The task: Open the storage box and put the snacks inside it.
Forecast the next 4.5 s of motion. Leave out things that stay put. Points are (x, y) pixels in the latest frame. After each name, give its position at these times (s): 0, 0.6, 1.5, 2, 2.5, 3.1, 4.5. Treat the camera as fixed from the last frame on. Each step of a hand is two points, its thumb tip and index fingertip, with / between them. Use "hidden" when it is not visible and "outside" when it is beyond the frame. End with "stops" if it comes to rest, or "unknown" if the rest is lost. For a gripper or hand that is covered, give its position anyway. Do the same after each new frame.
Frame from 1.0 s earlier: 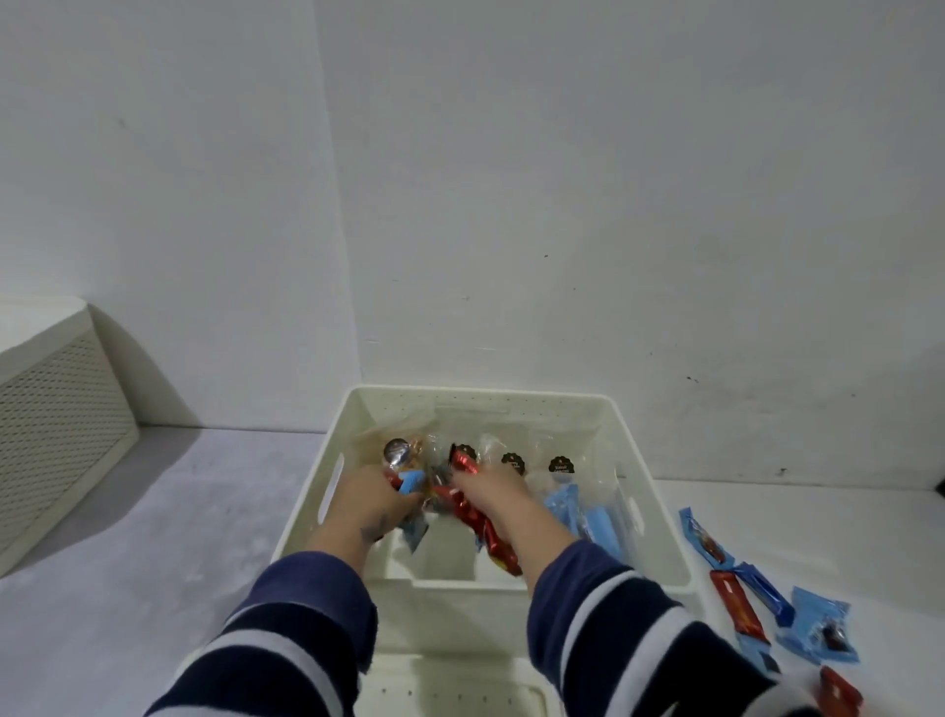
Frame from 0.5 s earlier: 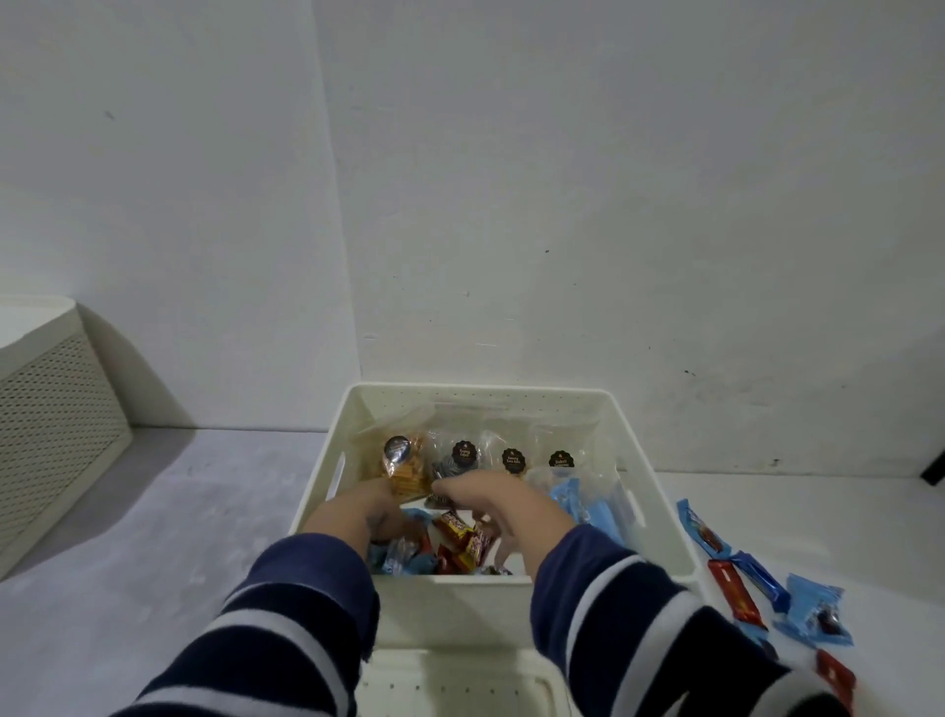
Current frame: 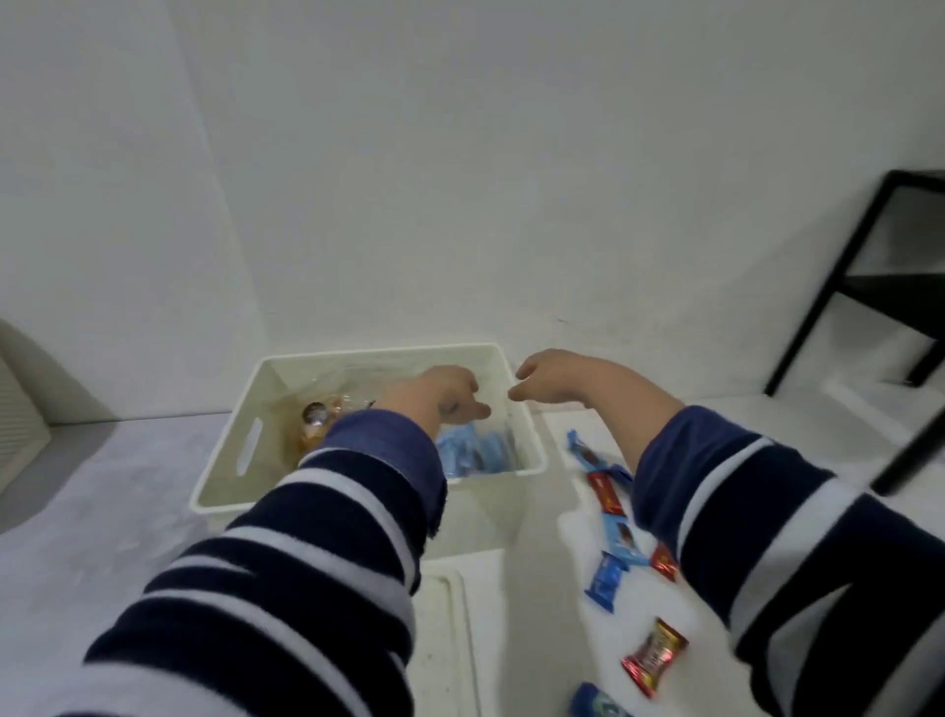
bunch of blue and red wrapped snacks: (623, 547) (623, 547) (650, 620) (648, 681) (642, 651) (627, 586) (625, 619)
left hand: (491, 402)/(473, 380) (635, 465)/(635, 453) (643, 598)/(609, 567) outside/(640, 652) (658, 681)/(628, 636) (602, 640)/(597, 597) (616, 629)/(601, 615)
right hand: (510, 391)/(523, 374) (669, 474)/(656, 461) (672, 636)/(638, 563) outside/(649, 640) (674, 671)/(663, 632) (670, 614)/(661, 581) (648, 644)/(631, 599)

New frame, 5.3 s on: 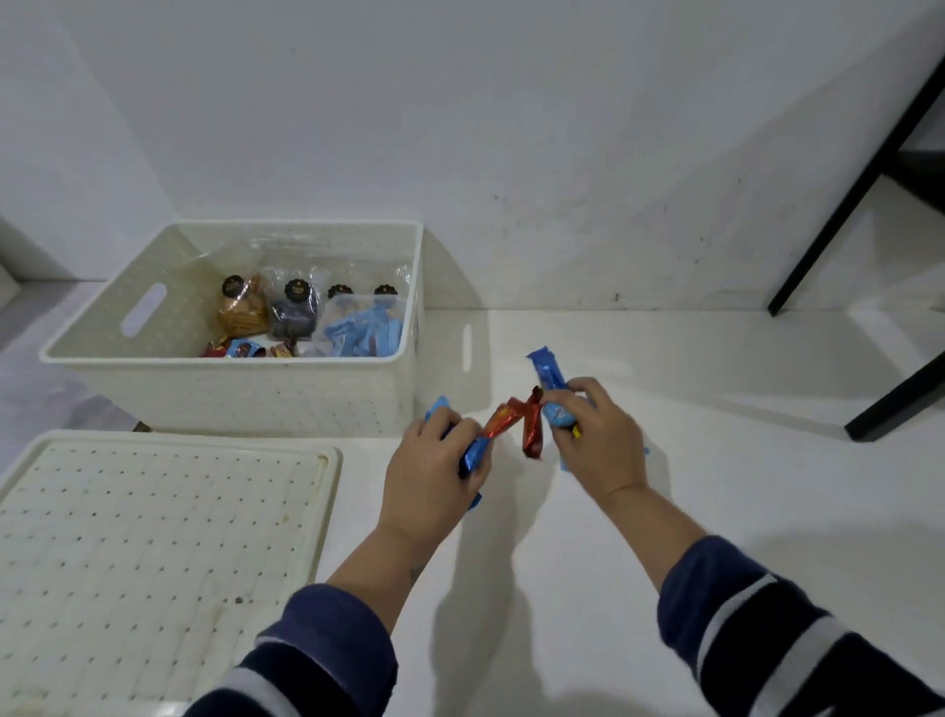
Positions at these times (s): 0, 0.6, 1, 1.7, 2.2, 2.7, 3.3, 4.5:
bunch of blue and red wrapped snacks: (514, 424) (299, 230) (225, 318) (158, 349) hidden hidden hidden hidden
white perforated box lid: (155, 562) (155, 562) (155, 562) (155, 562) (155, 562) (161, 558) (41, 517) (276, 300)
left hand: (481, 449)/(475, 445) (250, 227)/(246, 227) (206, 310)/(210, 304) (101, 334)/(124, 332) outside outside outside (173, 296)/(154, 278)
right hand: (555, 425)/(548, 401) (347, 225)/(332, 212) (245, 320)/(236, 323) (193, 347)/(219, 326) (195, 577)/(233, 527) (199, 592)/(289, 530) (87, 580)/(195, 493) (328, 283)/(400, 265)

